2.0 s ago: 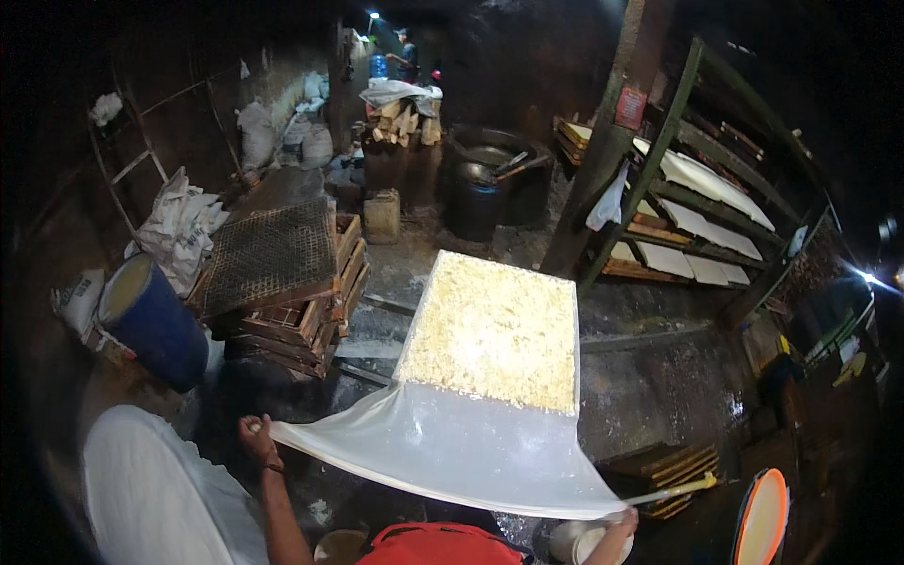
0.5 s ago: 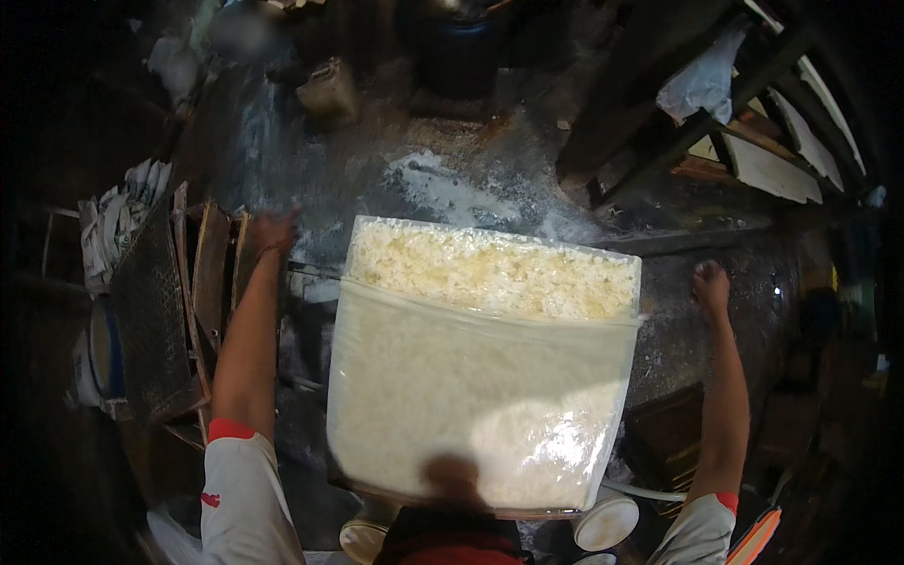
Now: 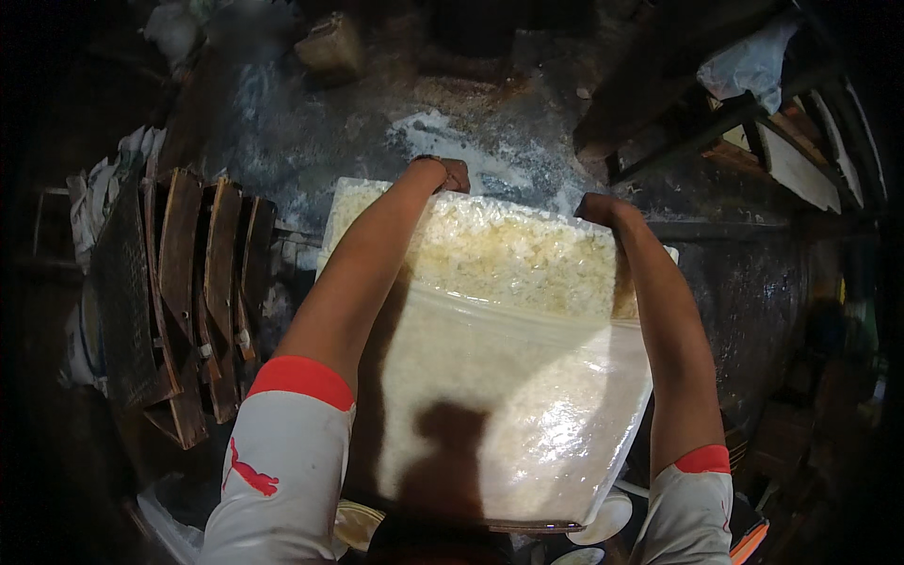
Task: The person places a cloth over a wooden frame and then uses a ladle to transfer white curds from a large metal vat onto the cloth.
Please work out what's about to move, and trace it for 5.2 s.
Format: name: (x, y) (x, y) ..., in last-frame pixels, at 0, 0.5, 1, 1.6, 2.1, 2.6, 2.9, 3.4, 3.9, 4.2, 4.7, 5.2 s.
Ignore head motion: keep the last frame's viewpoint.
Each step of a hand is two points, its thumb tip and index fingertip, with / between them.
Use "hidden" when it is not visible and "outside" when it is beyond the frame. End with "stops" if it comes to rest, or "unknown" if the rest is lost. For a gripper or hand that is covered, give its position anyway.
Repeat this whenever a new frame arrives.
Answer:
white cheesecloth sheet: (494, 374) (486, 375) (480, 365) (482, 366) (456, 417) (489, 359) (522, 384) (528, 379) stops
dark woven bamboo mat: (124, 304) (124, 304) (124, 304) (124, 304) (124, 304) (124, 304) (124, 304) (124, 304) (124, 304) (124, 304) (124, 304) (142, 326)
left hand: (455, 197)/(450, 196) (478, 180)/(446, 176) (475, 158)/(455, 177) (380, 137)/(332, 125) (179, 374)/(169, 357) (301, 443)/(293, 441) (364, 475)/(347, 459) (343, 475)/(333, 472) (340, 469)/(326, 459) (342, 435)/(367, 430) (319, 486)/(307, 472) (146, 436)/(137, 422)
right hand: (576, 222)/(578, 218) (529, 193)/(545, 205) (534, 153)/(520, 173) (646, 191)/(650, 178) (800, 372)/(802, 354) (642, 451)/(651, 443) (612, 472)/(620, 457) (654, 468)/(660, 462) (641, 474)/(648, 467) (637, 463)/(627, 449) (640, 493)/(641, 489) (569, 533)/(575, 527)

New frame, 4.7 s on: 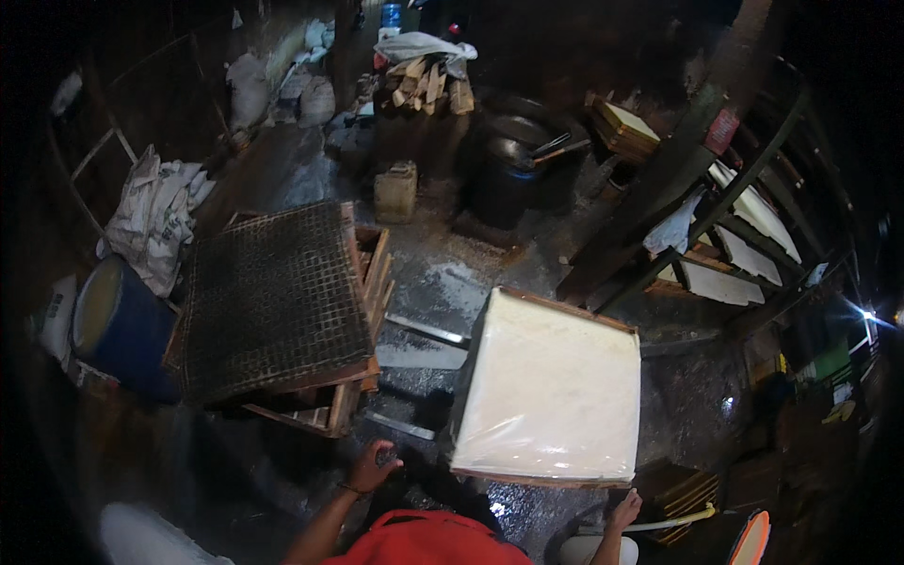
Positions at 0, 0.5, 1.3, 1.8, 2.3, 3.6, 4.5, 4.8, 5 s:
white cheesecloth sheet: (551, 391) (551, 391) (551, 391) (551, 391) (551, 391) (576, 374) (617, 428) (677, 405) (704, 373)
dark woven bamboo mat: (271, 304) (276, 297) (608, 321) (556, 393) (554, 394) (602, 390) stops
left hand: (400, 462)/(391, 451) (239, 371)/(239, 354) (527, 320)/(504, 321) (489, 402)/(475, 388) (452, 437)/(430, 449) (594, 451)/(600, 441) (625, 371)/(622, 362) (669, 355)/(669, 347) (675, 325)/(675, 319)
right hand: (634, 489)/(634, 495) (590, 514)/(593, 510) (663, 416)/(663, 405) (632, 460)/(635, 450) (647, 426)/(645, 423) (640, 318)/(647, 318) (628, 458)/(625, 457) (687, 453)/(695, 446) (672, 458)/(679, 448)

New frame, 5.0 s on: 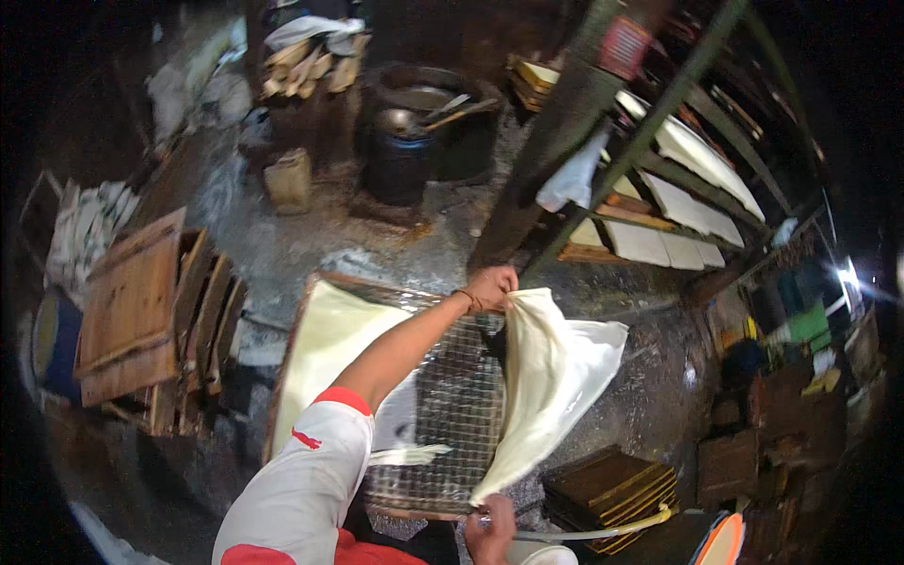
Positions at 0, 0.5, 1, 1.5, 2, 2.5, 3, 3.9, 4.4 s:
white cheesecloth sheet: (544, 381) (369, 403) (342, 411) (342, 411) (342, 411) (342, 411) hidden hidden hidden
wooden press board: (131, 308) (131, 308) (131, 308) (143, 321) (134, 354) (316, 415) (448, 395) (436, 394) (433, 411)
left hand: (515, 301)/(514, 292) (193, 465)/(181, 452) (167, 480)/(163, 479) (105, 369)/(105, 387) (98, 417)/(101, 421) (222, 485)/(218, 483) (357, 447)/(341, 438) (353, 443)/(330, 431) (340, 418)/(320, 420)
right hand: (475, 511)/(482, 501) (412, 498)/(413, 491) (351, 473)/(355, 470) (193, 338)/(212, 337) (198, 368)/(211, 367) (433, 469)/(444, 469) (549, 444)/(548, 445) (547, 440)/(539, 441) (574, 423)/(571, 422)

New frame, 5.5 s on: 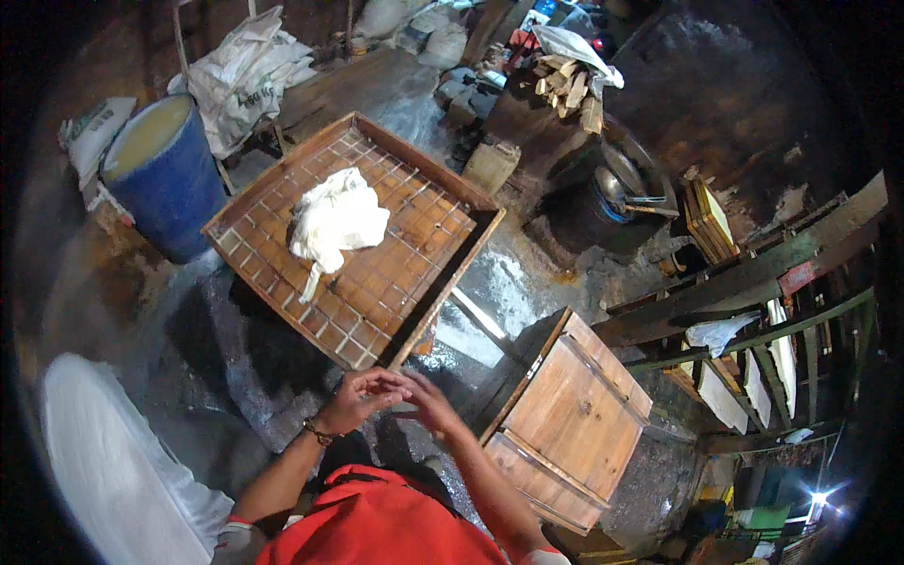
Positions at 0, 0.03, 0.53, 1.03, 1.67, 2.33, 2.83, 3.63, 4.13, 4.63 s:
square wooden mold with grid bottom: (356, 243) (356, 243) (369, 284) (378, 304) (388, 289) (391, 300) (376, 297) (371, 308) (368, 300) (388, 313)
crumpled white cloth: (339, 219) (339, 219) (348, 265) (353, 284) (365, 266) (372, 278) (358, 272) (350, 284) (350, 277) (374, 295)
left hand: (394, 398)/(401, 385) (389, 386)/(396, 372) (296, 228)/(276, 199) (281, 238)/(282, 236) (307, 217)/(315, 218) (320, 219)/(324, 229) (248, 266)/(261, 272) (253, 264)/(264, 275) (239, 268)/(250, 275) (286, 210)/(291, 222)
right hand: (412, 384)/(409, 375) (394, 375)/(393, 368) (427, 431)/(429, 429) (466, 380)/(470, 370) (452, 417)/(463, 407) (443, 429)/(454, 424) (390, 476)/(389, 467) (396, 479)/(400, 466) (381, 481)/(385, 473) (495, 471)/(487, 453)

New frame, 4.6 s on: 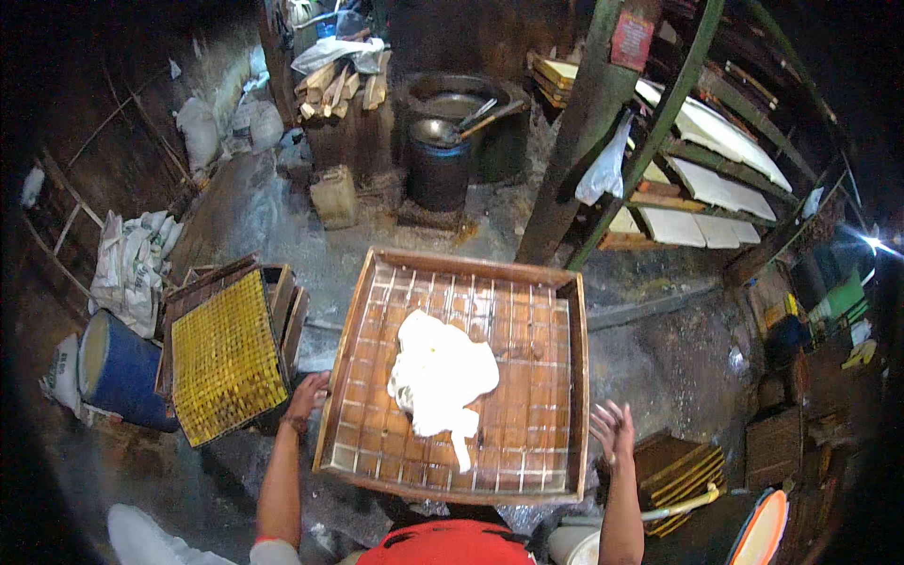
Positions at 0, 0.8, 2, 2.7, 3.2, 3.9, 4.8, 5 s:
square wooden mold with grid bottom: (459, 377) (453, 360) (415, 382) (409, 383) (416, 382) (406, 380) (446, 397) (446, 397)
crumpled white cloth: (442, 374) (441, 363) (416, 372) (407, 372) (416, 371) (408, 373) (427, 378) (427, 378)
left hand: (324, 376)/(329, 379) (360, 320)/(358, 332) (314, 441)/(332, 443) (366, 370)/(360, 355) (371, 363)/(373, 350) (336, 367)/(352, 362) (319, 349)/(341, 352) (325, 340)/(360, 345)
right hand: (629, 407)/(609, 402) (581, 315)/(572, 320) (574, 283)/(554, 292) (605, 354)/(588, 368) (614, 357)/(596, 369) (617, 370)/(594, 379) outside outside

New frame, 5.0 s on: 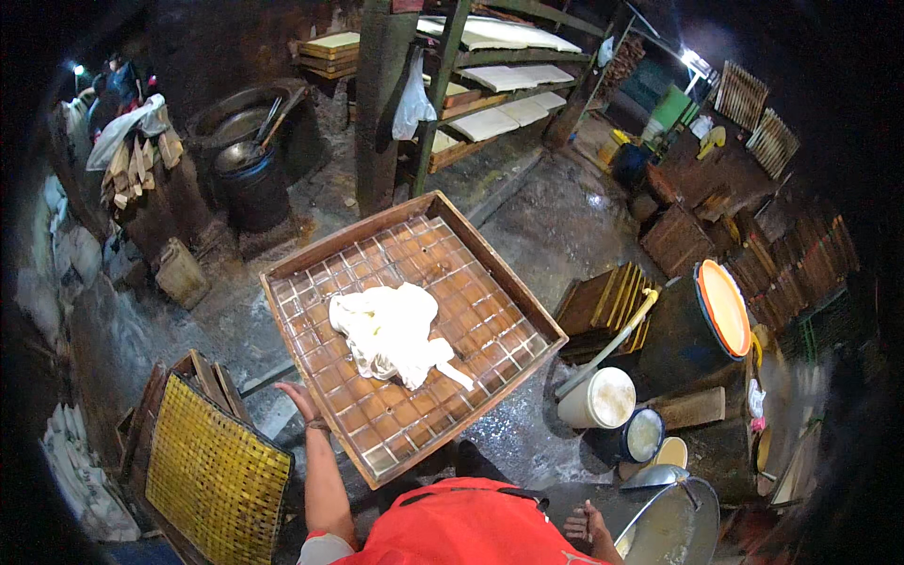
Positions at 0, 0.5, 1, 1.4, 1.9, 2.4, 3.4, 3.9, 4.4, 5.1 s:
square wooden mold with grid bottom: (412, 335) (426, 317) (420, 306) (414, 310) (416, 313) (405, 321) (407, 318) (412, 319) (401, 340) (388, 345)
crumpled white cloth: (387, 332) (404, 324) (403, 315) (400, 316) (401, 317) (394, 326) (397, 322) (400, 321) (394, 333) (472, 295)
left hand: (275, 387)/(302, 371) (291, 363)/(305, 361) (280, 364)/(290, 361) (281, 363)/(290, 364) (298, 411)/(314, 402) (302, 376)/(313, 370) (288, 376)/(302, 370) (299, 357)/(298, 355) (313, 421)/(332, 414) (300, 430)/(309, 419)
right hand: (587, 501)/(573, 511) (592, 299)/(585, 293) (469, 238)/(460, 248) (468, 238)/(462, 253) (489, 239)/(479, 249) (498, 265)/(493, 274) (486, 251)/(480, 261) (487, 245)/(481, 256) (473, 244)/(472, 229) (487, 296)/(482, 263)

